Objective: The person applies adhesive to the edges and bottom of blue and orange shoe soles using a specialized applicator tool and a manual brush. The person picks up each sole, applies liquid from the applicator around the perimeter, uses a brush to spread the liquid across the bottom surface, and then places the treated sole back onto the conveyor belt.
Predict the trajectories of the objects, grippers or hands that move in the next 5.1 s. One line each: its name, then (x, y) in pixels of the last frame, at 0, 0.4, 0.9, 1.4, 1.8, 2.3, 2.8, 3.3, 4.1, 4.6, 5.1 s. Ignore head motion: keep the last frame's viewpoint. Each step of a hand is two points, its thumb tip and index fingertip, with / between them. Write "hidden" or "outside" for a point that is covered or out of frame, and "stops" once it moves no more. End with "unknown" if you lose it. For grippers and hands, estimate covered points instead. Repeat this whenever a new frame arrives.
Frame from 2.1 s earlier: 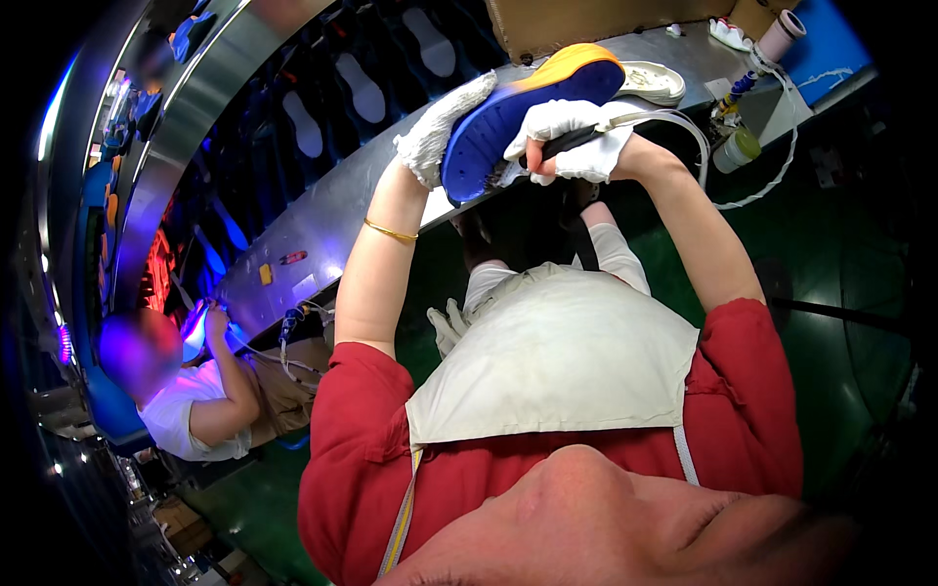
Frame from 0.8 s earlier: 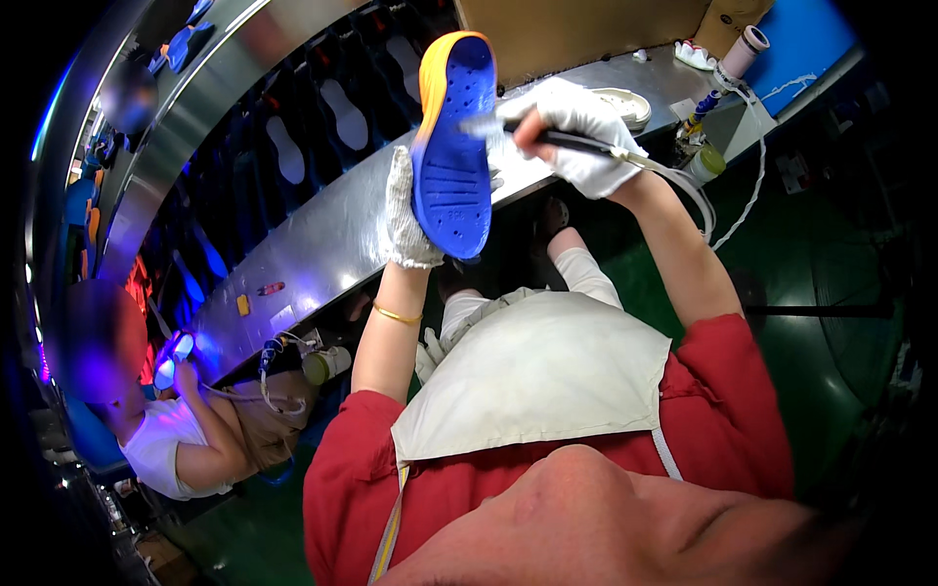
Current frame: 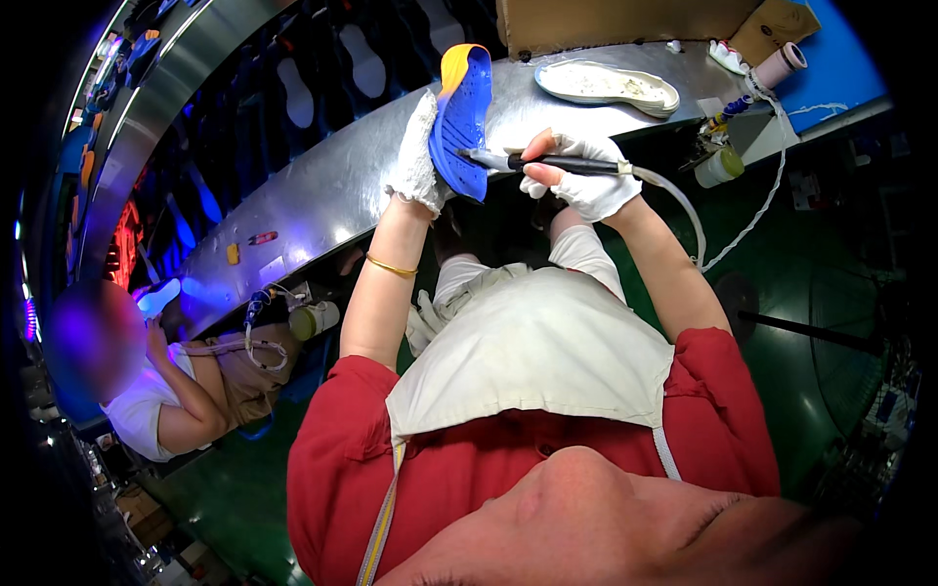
blue and orange shoe sole: (462, 122) (469, 116) (443, 134) (411, 148) (404, 136) (406, 130) (407, 132) (408, 136) (416, 145) (419, 146) (430, 150)
black applicator brush with hose: (545, 163) (548, 158) (614, 85) stops
left hand: (424, 96)/(466, 99) (421, 97)/(469, 93) (389, 137)/(446, 120) (389, 145)/(406, 134) (401, 143)/(394, 128) (419, 144)/(386, 124) (407, 147)/(387, 126) (404, 145)/(389, 129) (401, 142)/(412, 131) (402, 141)/(414, 132) (396, 145)/(427, 135)
right hand: (529, 175)/(531, 165) (527, 168)/(532, 162) (612, 76)/(612, 78) (590, 119)/(590, 117) (496, 204)/(490, 197) (493, 211)/(496, 206) (492, 215)/(495, 213) (484, 205)/(491, 214) (480, 202)/(487, 218) (481, 207)/(487, 222) (486, 191)/(490, 209)

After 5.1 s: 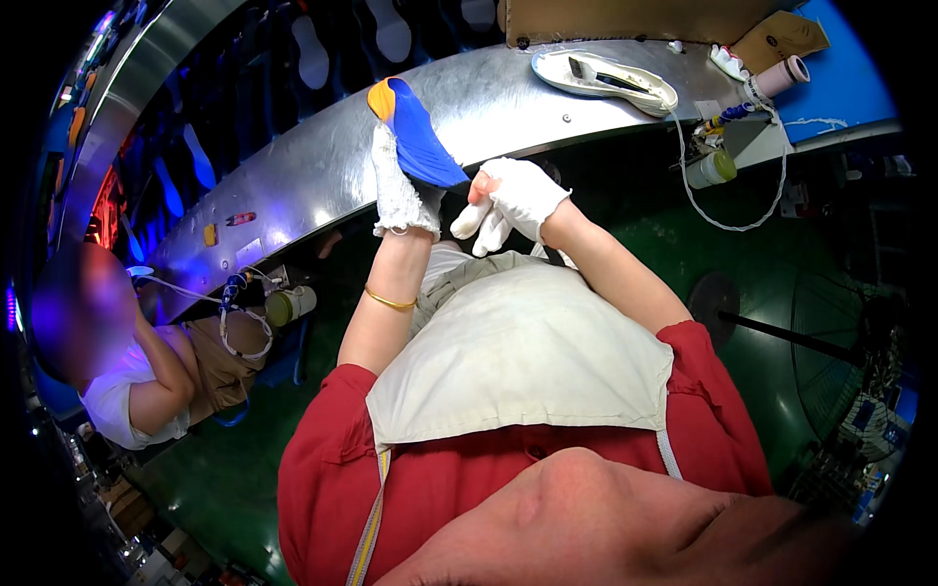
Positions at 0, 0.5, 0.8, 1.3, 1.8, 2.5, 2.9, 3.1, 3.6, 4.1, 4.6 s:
blue and orange shoe sole: (415, 133) (405, 131) (402, 138) (394, 122) (373, 135) (373, 135) (373, 135) (373, 135) (373, 135) (391, 157) (400, 155)
small yellow rubber block: (210, 233) (210, 233) (210, 233) (210, 233) (210, 233) (210, 233) (219, 230) (237, 196) (431, 146) (431, 135) (458, 160)
left hand: (380, 127)/(412, 117) (379, 128)/(406, 116) (373, 133)/(402, 122) (359, 128)/(395, 108) (322, 164)/(313, 158) (221, 244)/(218, 249) (222, 247)/(215, 233) (252, 219)/(239, 209) (374, 193)/(356, 177) (359, 162)/(381, 156) (371, 148)/(409, 142)
right hand: (472, 179)/(474, 198) (473, 183)/(481, 186) (474, 176)/(485, 183) (473, 177)/(488, 179) (482, 169)/(490, 179) (454, 201)/(462, 192) (447, 200)/(448, 193) (423, 224)/(430, 223) (444, 141)/(436, 157) (452, 126)/(430, 139) (475, 147)/(465, 152)

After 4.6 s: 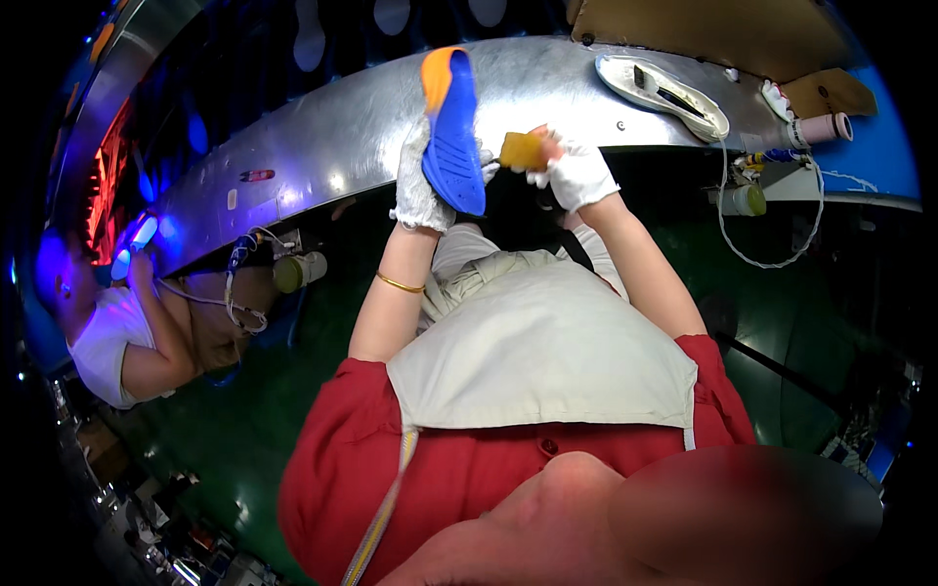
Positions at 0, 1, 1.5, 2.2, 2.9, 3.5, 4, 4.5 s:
blue and orange shoe sole: (453, 132) (477, 119) (463, 106) (483, 101) (433, 95) (414, 87) (394, 84) (389, 86)
small yellow rubber block: (523, 151) (494, 232) (497, 224) (469, 191) (511, 213) (509, 157) (492, 163) (484, 178)
left hand: (421, 118)/(463, 119) (423, 98)/(485, 98) (413, 87)/(467, 84) (431, 79)/(479, 77) (392, 79)/(437, 73) (380, 86)/(411, 72) (362, 93)/(382, 66) (346, 101)/(392, 72)
right hand: (535, 138)/(521, 141) (495, 226)/(504, 209) (503, 217)/(512, 200) (485, 182)/(492, 175) (517, 204)/(527, 192) (508, 163)/(524, 161) (484, 173)/(486, 156) (479, 179)/(482, 167)

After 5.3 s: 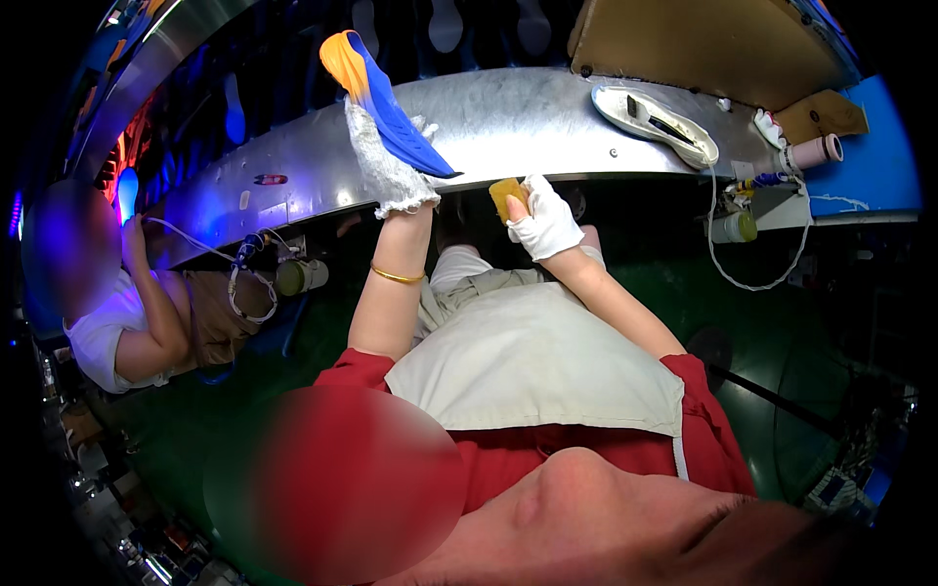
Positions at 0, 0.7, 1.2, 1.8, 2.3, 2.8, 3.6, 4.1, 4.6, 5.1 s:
black applicator brush with hose: (660, 123) (660, 123) (660, 123) (660, 123) (658, 127) (650, 123) (680, 184) (631, 156) (591, 200) (581, 243)
small yellow rubber block: (509, 198) (574, 183) (565, 153) (310, 172) stops
blue and orange shoe sole: hidden hidden hidden hidden hidden hidden (493, 229) (543, 202) (525, 189) (512, 191)
right hand: (506, 202)/(517, 193) (576, 177)/(573, 186) (566, 162)/(563, 158) (641, 132)/(636, 125) (671, 130)/(657, 127) (633, 127)/(641, 120) (651, 172)/(659, 163) (579, 143)/(595, 134) (543, 192)/(552, 165) (542, 237)/(557, 225)

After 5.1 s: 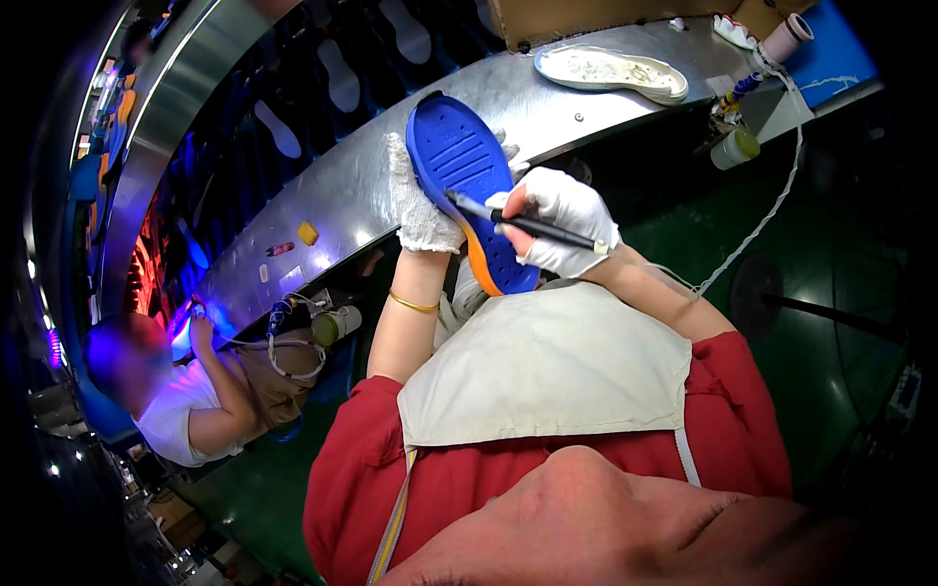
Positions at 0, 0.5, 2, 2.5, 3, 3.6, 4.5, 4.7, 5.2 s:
black applicator brush with hose: (528, 224) (558, 182) (535, 155) (556, 119) (564, 127) (569, 162) (548, 188) (572, 155) (516, 227)
blue and orange shoe sole: (469, 193) (465, 157) (485, 96) (473, 112) (385, 128) (482, 164) (440, 143) (461, 121) (410, 88)
left hand: (387, 143)/(474, 121) (410, 159)/(490, 135) (465, 61)/(497, 85) (466, 68)/(490, 91) (337, 109)/(386, 85) (410, 138)/(471, 114) (357, 123)/(432, 90) (379, 153)/(456, 101) (354, 143)/(424, 77)
right hand: (509, 226)/(516, 211) (533, 180)/(537, 181) (518, 180)/(518, 169) (535, 150)/(533, 141) (535, 137)/(540, 119) (525, 167)/(526, 139) (510, 193)/(511, 176) (541, 149)/(546, 140) (491, 222)/(499, 211)

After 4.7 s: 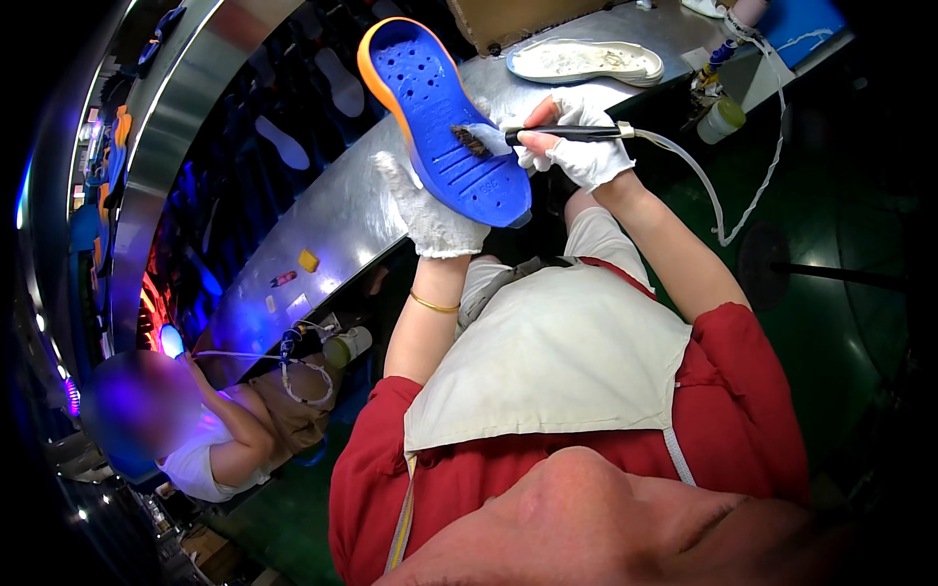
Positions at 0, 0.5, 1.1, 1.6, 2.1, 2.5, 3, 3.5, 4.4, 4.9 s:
black applicator brush with hose: (545, 135) (503, 207) (521, 195) (497, 185) (528, 146) (540, 118) (481, 139) outside (565, 21) (557, 76)
blue and orange shoe sole: (443, 125) (390, 100) (377, 100) (411, 91) (466, 109) (459, 88) (434, 100) (433, 121) hidden (158, 10)
left hand: (369, 164)/(436, 106) (343, 156)/(402, 87) (321, 133)/(394, 72) (349, 96)/(401, 76) (410, 76)/(441, 87) (393, 75)/(452, 73) (377, 123)/(427, 92) (373, 139)/(450, 105) unknown
right hand: (522, 139)/(526, 131) (483, 216)/(489, 204) (505, 217)/(509, 206) (504, 197)/(491, 196) (521, 185)/(510, 173) (527, 150)/(522, 135) (469, 154)/(471, 147) (479, 13)/(484, 4) (548, 43)/(550, 23) (532, 92)/(535, 78)

